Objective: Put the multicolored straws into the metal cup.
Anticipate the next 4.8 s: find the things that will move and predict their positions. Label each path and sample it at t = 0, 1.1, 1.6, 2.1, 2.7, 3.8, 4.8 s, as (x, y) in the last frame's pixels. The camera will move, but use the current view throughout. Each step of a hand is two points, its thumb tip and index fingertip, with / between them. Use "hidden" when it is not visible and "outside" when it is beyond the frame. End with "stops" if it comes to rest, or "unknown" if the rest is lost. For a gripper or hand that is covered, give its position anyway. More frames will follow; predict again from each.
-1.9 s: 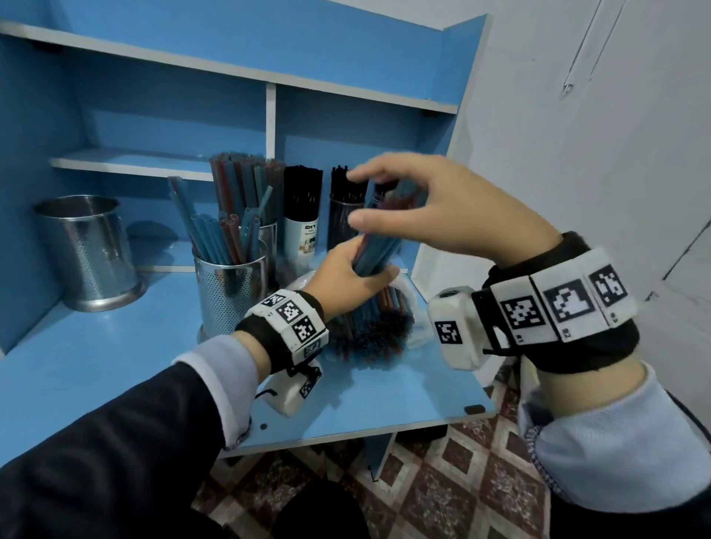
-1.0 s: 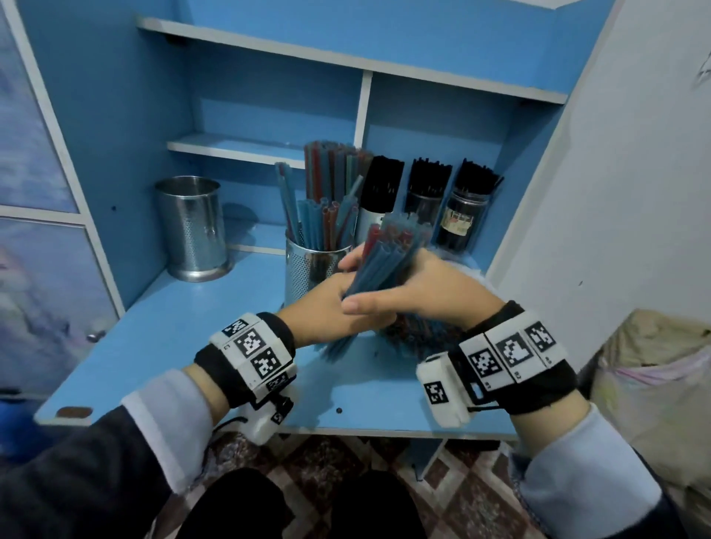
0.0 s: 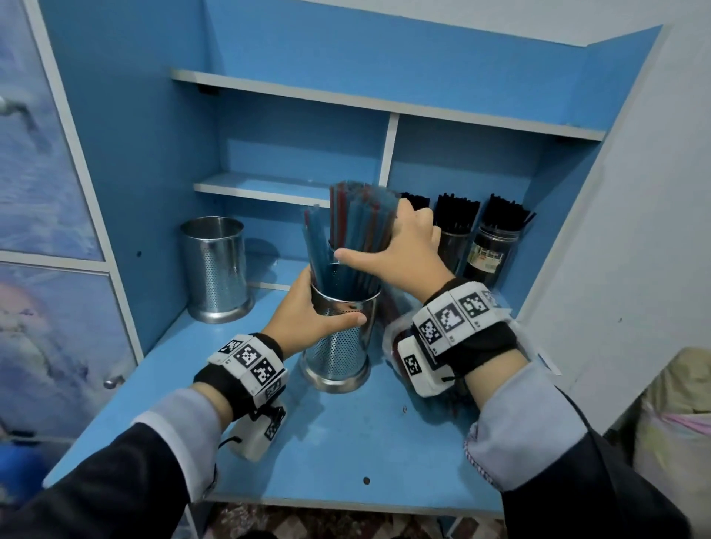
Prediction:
clear plastic bag of straws: (405, 350) (464, 363) (468, 357) (466, 358) (476, 381) stops
bunch of multicolored straws: hidden hidden hidden (438, 346) (526, 338) (418, 331) (371, 232)
left hand: (363, 317)/(335, 265) (404, 327)/(398, 324) (429, 347)/(431, 322) (429, 349)/(429, 323) (527, 353)/(529, 332) (428, 369)/(447, 344) (369, 318)/(334, 267)
right hand: (335, 250)/(371, 227) (443, 340)/(458, 344) (446, 359)/(435, 335) (459, 356)/(447, 338) (546, 363)/(512, 325) (378, 361)/(378, 335) (340, 209)/(385, 204)

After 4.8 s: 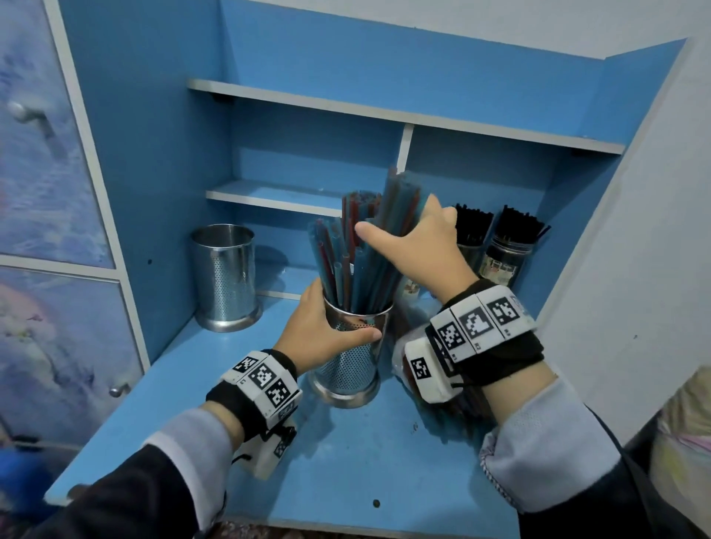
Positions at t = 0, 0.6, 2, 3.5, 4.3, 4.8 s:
clear plastic bag of straws: (433, 400) (433, 400) (491, 372) (454, 386) stops
bunch of multicolored straws: (386, 244) (366, 274) hidden hidden hidden hidden
bunch of multicolored straws: hidden hidden hidden (553, 311) (407, 358) (439, 295)
left hand: (382, 332)/(346, 279) (382, 332)/(345, 280) (424, 340)/(449, 335) (544, 333)/(555, 311) (432, 379)/(423, 373) (429, 336)/(410, 287)
right hand: (355, 221)/(401, 216) (321, 208)/(320, 160) (431, 366)/(426, 342) (568, 278)/(592, 231) (403, 299)/(418, 250) (399, 299)/(406, 293)

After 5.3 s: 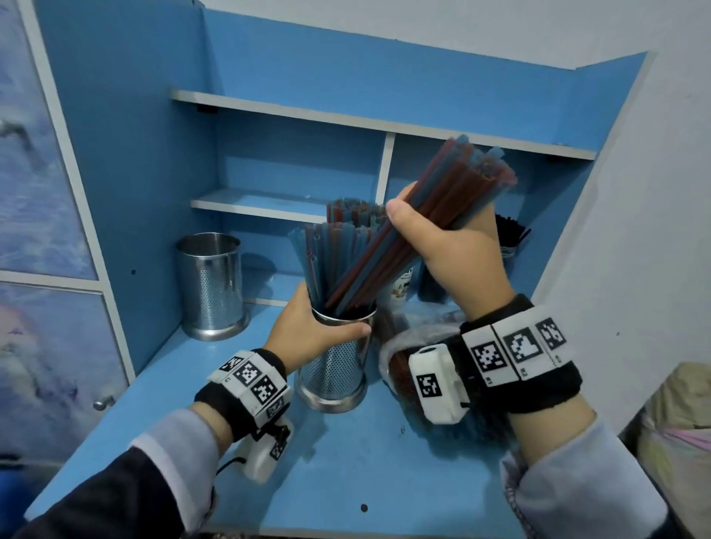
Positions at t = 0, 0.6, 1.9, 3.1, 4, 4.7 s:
clear plastic bag of straws: (417, 361) (417, 361) (482, 375) (482, 393) (411, 385) (411, 385)
bunch of multicolored straws: (417, 228) (357, 253) hidden hidden hidden hidden
bunch of multicolored straws: hidden hidden hidden (471, 363) (504, 302) (383, 360)
left hand: (371, 330)/(333, 281) (371, 329)/(343, 281) (432, 326)/(434, 324) (446, 366)/(454, 322) (505, 337)/(489, 335) (412, 368)/(401, 369)
right hand: (388, 203)/(398, 210) (326, 219)/(365, 192) (413, 357)/(415, 358) (482, 395)/(463, 366) (534, 233)/(548, 185) (372, 326)/(397, 244)

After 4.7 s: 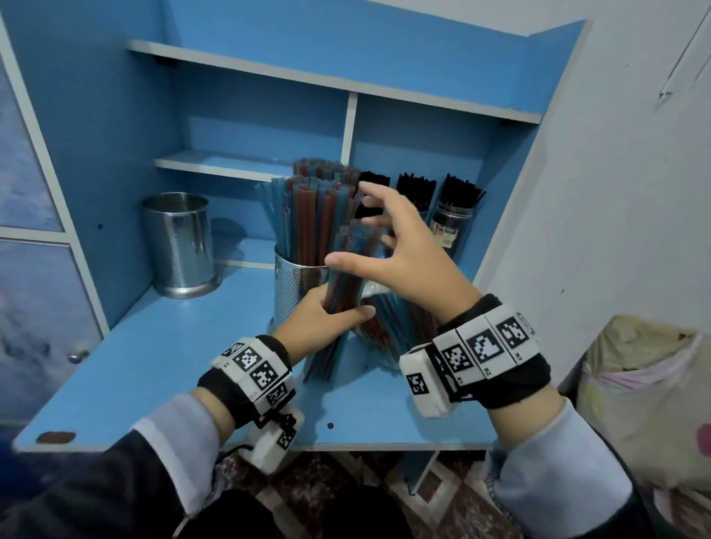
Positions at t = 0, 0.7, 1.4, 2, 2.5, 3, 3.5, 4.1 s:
perforated metal cup: (298, 289) (306, 303) stops
bunch of multicolored straws: (343, 295) (367, 167) (329, 176) (316, 195) (306, 215) (302, 229) (294, 234) hidden
left hand: (371, 306)/(362, 307) (343, 257)/(259, 195) (333, 274)/(301, 236) (333, 274)/(303, 233) (333, 273)/(303, 235) (333, 273)/(303, 238) (334, 273)/(304, 238) (324, 277)/(294, 238)
right hand: (329, 256)/(353, 188) (340, 160)/(347, 157) (309, 156)/(323, 167) (292, 168)/(331, 144) (296, 183)/(293, 150) (296, 192)/(294, 164) (283, 204)/(279, 169) (322, 214)/(361, 164)

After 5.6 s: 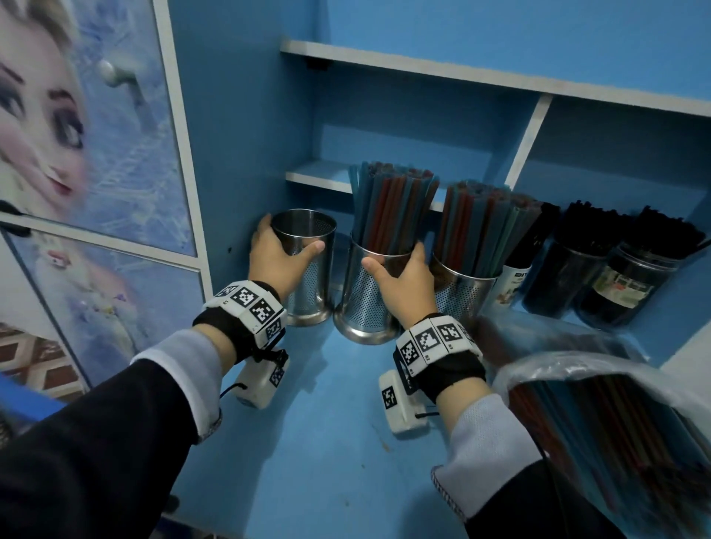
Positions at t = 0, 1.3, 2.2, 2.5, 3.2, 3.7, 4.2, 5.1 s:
perforated metal cup: (371, 291) (406, 315) stops
perforated metal cup: (304, 267) (428, 380) (440, 369) stops
clear plastic bag of straws: (600, 428) (600, 428) (693, 480) (647, 453) (667, 472) outside stops
bunch of multicolored straws: hidden hidden hidden hidden (593, 403) (709, 426) outside (513, 405)
left hand: (320, 243)/(277, 215) (458, 352)/(401, 293) (579, 393)/(585, 388) (530, 390)/(560, 379) (566, 394)/(577, 355) outside outside (566, 465)/(550, 446)
right hand: (366, 257)/(416, 240) (570, 419)/(580, 416) (561, 431)/(546, 405) (587, 436)/(570, 410) (616, 460)/(603, 426) outside outside (570, 375)/(562, 317)

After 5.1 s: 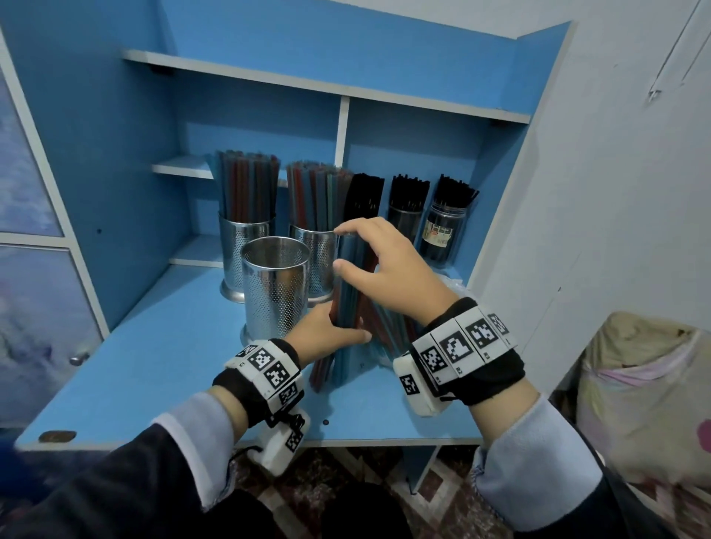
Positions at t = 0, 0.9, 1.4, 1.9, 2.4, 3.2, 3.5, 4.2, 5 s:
perforated metal cup: (276, 289) (277, 297) (293, 297) stops
clear plastic bag of straws: (389, 331) (389, 331) (389, 331) (396, 315) (422, 312) (413, 311) (423, 327) stops
bunch of multicolored straws: (342, 309) (373, 169) (308, 232) (285, 243) stops
bunch of multicolored straws: hidden hidden hidden hidden hidden hidden (408, 304) (421, 261) (369, 286)
left hand: (372, 335)/(362, 326) (311, 274)/(244, 222) (313, 284)/(270, 240) (342, 287)/(332, 281) (354, 305)/(380, 291) (355, 305)/(375, 284) (391, 317)/(406, 278) (438, 289)/(431, 281) (376, 321)/(380, 316)
right hand: (335, 261)/(334, 231) (335, 159)/(348, 154) (274, 248)/(294, 243) (376, 294)/(389, 306) (366, 339)/(361, 309) (392, 336)/(382, 321) (418, 333)/(403, 317) (439, 190)/(426, 182) (337, 297)/(350, 253)

